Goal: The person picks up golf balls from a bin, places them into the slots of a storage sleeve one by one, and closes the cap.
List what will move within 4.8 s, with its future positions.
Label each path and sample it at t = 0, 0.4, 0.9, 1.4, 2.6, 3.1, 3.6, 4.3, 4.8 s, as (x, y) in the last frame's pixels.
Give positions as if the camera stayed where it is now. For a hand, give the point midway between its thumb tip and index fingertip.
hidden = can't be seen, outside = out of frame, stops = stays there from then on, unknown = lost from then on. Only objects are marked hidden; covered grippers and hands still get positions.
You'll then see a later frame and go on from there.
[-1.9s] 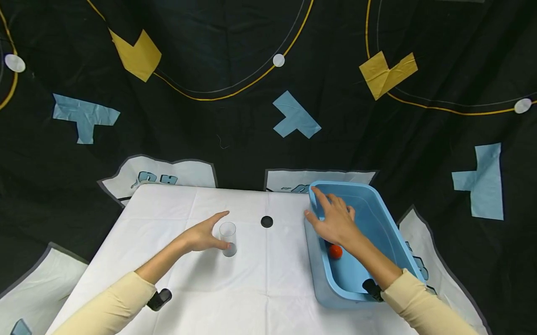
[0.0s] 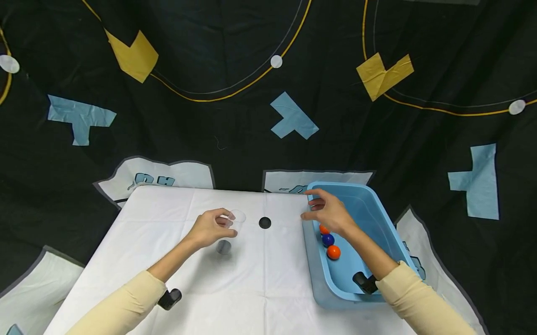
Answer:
orange golf ball: (333, 252) (333, 252) (333, 252) (333, 252) (333, 252) (333, 252) (336, 252) (340, 228) (327, 210)
left hand: (236, 227) (240, 225) (241, 224) (242, 225) (239, 225) (239, 227) (239, 225) (240, 224) (247, 224)
right hand: (305, 203) (323, 200) (338, 213) (342, 231) (334, 246) (332, 248) (335, 248) (339, 224) (327, 206)

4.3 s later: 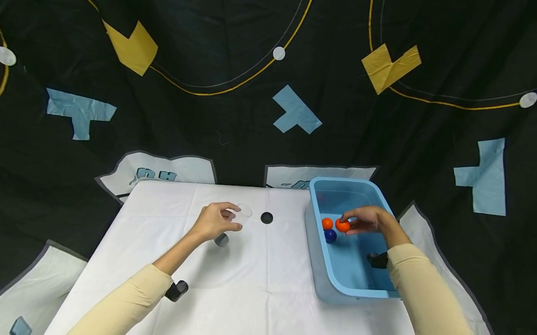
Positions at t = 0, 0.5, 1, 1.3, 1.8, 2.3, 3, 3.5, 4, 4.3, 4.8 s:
clear plastic ball sleeve: (232, 225) (238, 224) (247, 224) (249, 226) (250, 225) (250, 224) (241, 224) stops
orange golf ball: (343, 224) (330, 206) (301, 199) (284, 202) (270, 209) (266, 212) (233, 235) stops
left hand: (242, 220) (249, 220) (258, 219) (261, 221) (263, 220) (262, 219) (252, 218) stops
right hand: (341, 220) (330, 202) (302, 194) (285, 196) (270, 204) (267, 205) (310, 188) (336, 206) (340, 225) (340, 230) (335, 232)

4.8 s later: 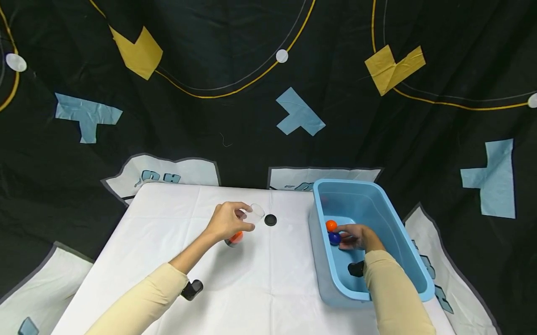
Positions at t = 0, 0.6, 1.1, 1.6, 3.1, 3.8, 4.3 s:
blue golf ball: (334, 238) (335, 240) (340, 235) (341, 214) (269, 209) (251, 221) (245, 221)
right hand: (339, 234) (338, 236) (343, 230) (343, 209) (269, 204) (275, 204) (312, 190)

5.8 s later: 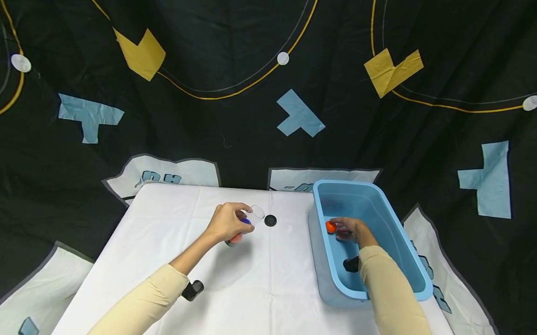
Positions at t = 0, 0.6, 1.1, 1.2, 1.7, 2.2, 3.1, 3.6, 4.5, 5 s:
clear plastic ball sleeve: (244, 226) (243, 226) (242, 226) (242, 227) (243, 226) (245, 225) (252, 221) (252, 222) (237, 225) (227, 226)
orange golf ball: (236, 238) (235, 238) (234, 238) (234, 239) (235, 238) (237, 238) (243, 233) (245, 234) (229, 237) (219, 239)
blue golf ball: (244, 223) (243, 224) (242, 223) (242, 224) (243, 223) (245, 223) (253, 218) (254, 219) (237, 221) (226, 220)
orange golf ball: (331, 227) (331, 228) (331, 228) (332, 228) (338, 221) (341, 203) (286, 199) (271, 207) (246, 214) (235, 215)
left hand: (254, 221) (253, 221) (252, 221) (252, 221) (253, 220) (256, 220) (263, 216) (264, 216) (248, 218) (237, 219)
right hand: (337, 223) (333, 225) (334, 225) (335, 225) (340, 218) (342, 199) (287, 196) (271, 203) (278, 200) (271, 210)

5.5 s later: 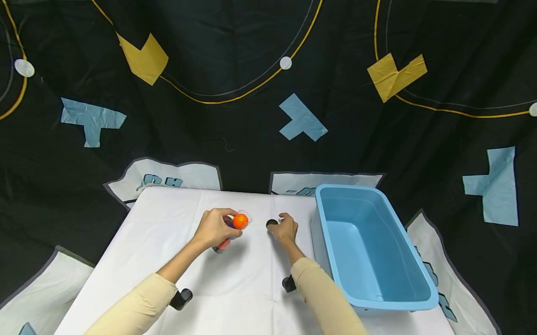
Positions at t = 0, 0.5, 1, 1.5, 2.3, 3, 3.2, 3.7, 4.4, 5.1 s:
clear plastic ball sleeve: (231, 233) (232, 232) (233, 233) (233, 232) (236, 233) (239, 233) (241, 234) (243, 234) (251, 236) (254, 240)
orange golf ball: (223, 245) (225, 244) (225, 245) (225, 244) (228, 245) (230, 245) (234, 246) (235, 246) (244, 248) (248, 252)
blue golf ball: (231, 225) (232, 226) (233, 226) (233, 226) (235, 226) (239, 227) (242, 228) (244, 229) (252, 232) (255, 235)
orange golf ball: (240, 221) (241, 221) (242, 221) (241, 221) (245, 222) (248, 223) (250, 224) (253, 225) (261, 227) (263, 232)
round black sleeve cap: (272, 224) (272, 225) (273, 224) (273, 225) (270, 211) (268, 219) (270, 221) (273, 220) (268, 221) (271, 224)
left hand: (241, 224) (242, 224) (244, 226) (244, 226) (245, 225) (248, 226) (252, 228) (254, 229) (263, 232) (266, 235)

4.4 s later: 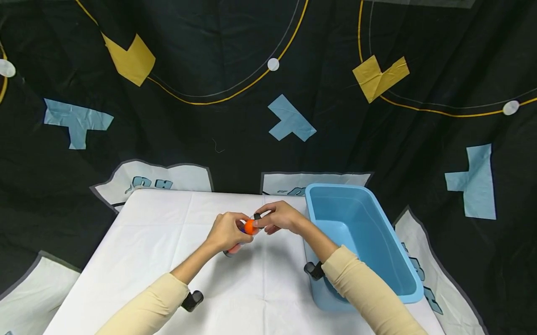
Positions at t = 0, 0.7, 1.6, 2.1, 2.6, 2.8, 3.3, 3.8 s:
blue golf ball: (243, 232) (246, 235) (247, 239) stops
orange golf ball: (251, 227) (253, 232) stops
round black sleeve cap: (257, 220) (260, 223) (261, 229) stops
left hand: (253, 232) (257, 235) (258, 239) (251, 246) stops
right hand: (255, 220) (259, 225) stops

